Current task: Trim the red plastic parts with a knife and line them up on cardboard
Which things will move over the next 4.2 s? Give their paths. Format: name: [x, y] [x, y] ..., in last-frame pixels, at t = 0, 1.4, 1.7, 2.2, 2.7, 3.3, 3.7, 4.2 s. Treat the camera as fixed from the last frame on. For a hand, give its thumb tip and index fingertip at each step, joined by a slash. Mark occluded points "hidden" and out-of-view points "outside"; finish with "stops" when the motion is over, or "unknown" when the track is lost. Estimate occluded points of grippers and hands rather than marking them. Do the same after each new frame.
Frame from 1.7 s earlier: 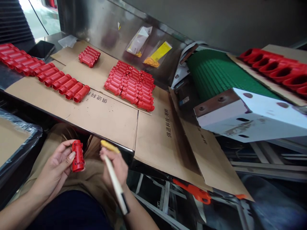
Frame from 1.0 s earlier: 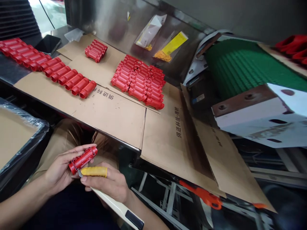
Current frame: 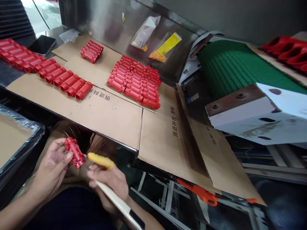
cream utility knife: [118, 203] [115, 199] [105, 204] [101, 206] [121, 179] [121, 181] [119, 177] [121, 182]
red plastic tube part: [75, 152] [71, 159] [77, 156] [74, 154] [75, 158] [77, 158] [76, 159] [74, 157]
left hand: [76, 150]/[72, 142] [73, 161]/[62, 155] [78, 152]/[73, 146] [76, 155]/[68, 144] [74, 156]/[71, 144] [77, 155]/[73, 144] [76, 156]/[72, 145] [73, 154]/[71, 143]
right hand: [84, 184]/[79, 179] [92, 177]/[90, 172] [91, 177]/[85, 171] [86, 182]/[81, 176] [96, 167]/[92, 166] [96, 169]/[91, 166] [95, 168]/[90, 168] [94, 175]/[91, 171]

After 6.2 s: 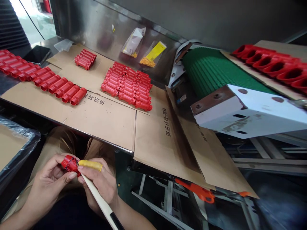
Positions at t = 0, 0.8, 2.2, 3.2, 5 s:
cream utility knife: [100, 201] [104, 201] [110, 199] [111, 200] hidden
left hand: [75, 171]/[71, 168] [76, 171]/[72, 168] [72, 167]/[73, 161] [72, 162]/[69, 149] [70, 160]/[72, 146]
right hand: [82, 177]/[77, 169] [82, 179]/[80, 171] [84, 183]/[81, 172] [86, 184]/[82, 176] unknown

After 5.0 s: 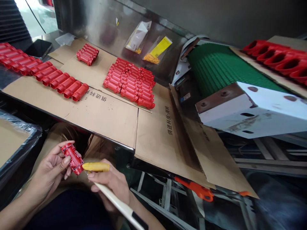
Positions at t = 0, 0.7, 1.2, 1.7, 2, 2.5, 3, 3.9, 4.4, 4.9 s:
cream utility knife: hidden [103, 210] [109, 192] [109, 192] [109, 191] [120, 190] [116, 179] [109, 175] [111, 161] [119, 158]
red plastic tube part: [73, 158] [76, 160] [79, 167] [80, 168] [80, 169] [78, 169] [80, 175] [80, 171] [73, 176] [79, 164]
left hand: [72, 155]/[74, 142] [75, 154]/[79, 145] [79, 163]/[78, 151] [79, 165]/[78, 152] [80, 166]/[78, 153] [78, 164]/[77, 152] [79, 167]/[81, 154] [79, 168]/[81, 153] [78, 158]/[86, 144] [78, 152]/[82, 163]

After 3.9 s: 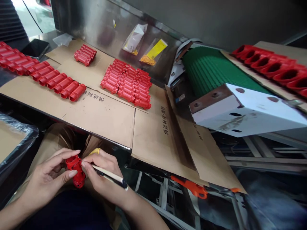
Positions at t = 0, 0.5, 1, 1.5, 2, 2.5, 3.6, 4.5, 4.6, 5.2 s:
cream utility knife: [106, 174] [107, 161] [115, 157] [134, 157] [141, 159] [148, 161] [105, 169] [117, 200] [113, 204] [108, 203]
red plastic tube part: [76, 171] [70, 176] [75, 163] [90, 126] [84, 97] stops
red plastic tube part: [82, 59] [82, 59] [82, 59] [82, 59] [86, 56] [86, 91] [79, 159] [72, 159] stops
left hand: [75, 168]/[77, 153] [75, 158]/[83, 144] [75, 152]/[79, 163] [92, 129]/[88, 125] [94, 66]/[88, 60] [91, 93]/[91, 88] [76, 157]/[72, 154] [72, 153]/[73, 143] stops
right hand: [83, 162]/[78, 166] [85, 159]/[83, 161] [90, 149]/[92, 158] [110, 147]/[104, 141] unknown

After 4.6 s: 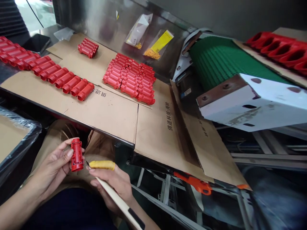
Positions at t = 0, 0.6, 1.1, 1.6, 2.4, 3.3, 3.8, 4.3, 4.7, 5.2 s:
cream utility knife: [117, 197] [112, 196] [112, 194] [124, 184] [105, 190] [108, 190] [109, 192] [110, 163] [111, 192] [111, 192]
red plastic tube part: [77, 154] [77, 155] [76, 156] [76, 154] [76, 157] [77, 159] [79, 161] [76, 162] [69, 156] [69, 156]
left hand: [75, 149]/[77, 139] [77, 149]/[77, 140] [76, 149]/[78, 141] [74, 150]/[74, 141] [77, 159]/[72, 154] [76, 160]/[72, 154] [78, 158]/[74, 151] [69, 159]/[82, 151] [76, 157]/[75, 152] [78, 158]/[75, 151]
right hand: [93, 182]/[89, 173] [88, 184]/[81, 176] [88, 184]/[83, 176] [102, 165]/[99, 159] [85, 170]/[81, 162] [88, 171]/[84, 163] [92, 170]/[89, 164] [88, 158]/[90, 165] [90, 176]/[86, 165] [89, 175]/[84, 166]

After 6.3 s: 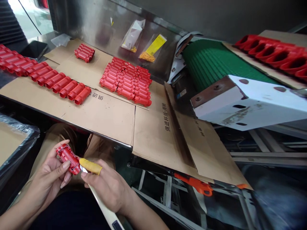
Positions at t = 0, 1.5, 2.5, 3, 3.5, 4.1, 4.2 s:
cream utility knife: [101, 204] [102, 212] [97, 217] [116, 191] [109, 190] stops
red plastic tube part: [70, 159] [74, 161] [76, 169] [77, 172] [80, 170] stops
left hand: [73, 158]/[70, 143] [73, 157]/[77, 144] [78, 157]/[86, 154] [76, 164]/[77, 150] [78, 165]/[74, 153] stops
right hand: [86, 181]/[79, 176] [81, 188]/[76, 186] [71, 189]/[63, 182] [82, 181]/[81, 167] [90, 174]/[86, 164] stops

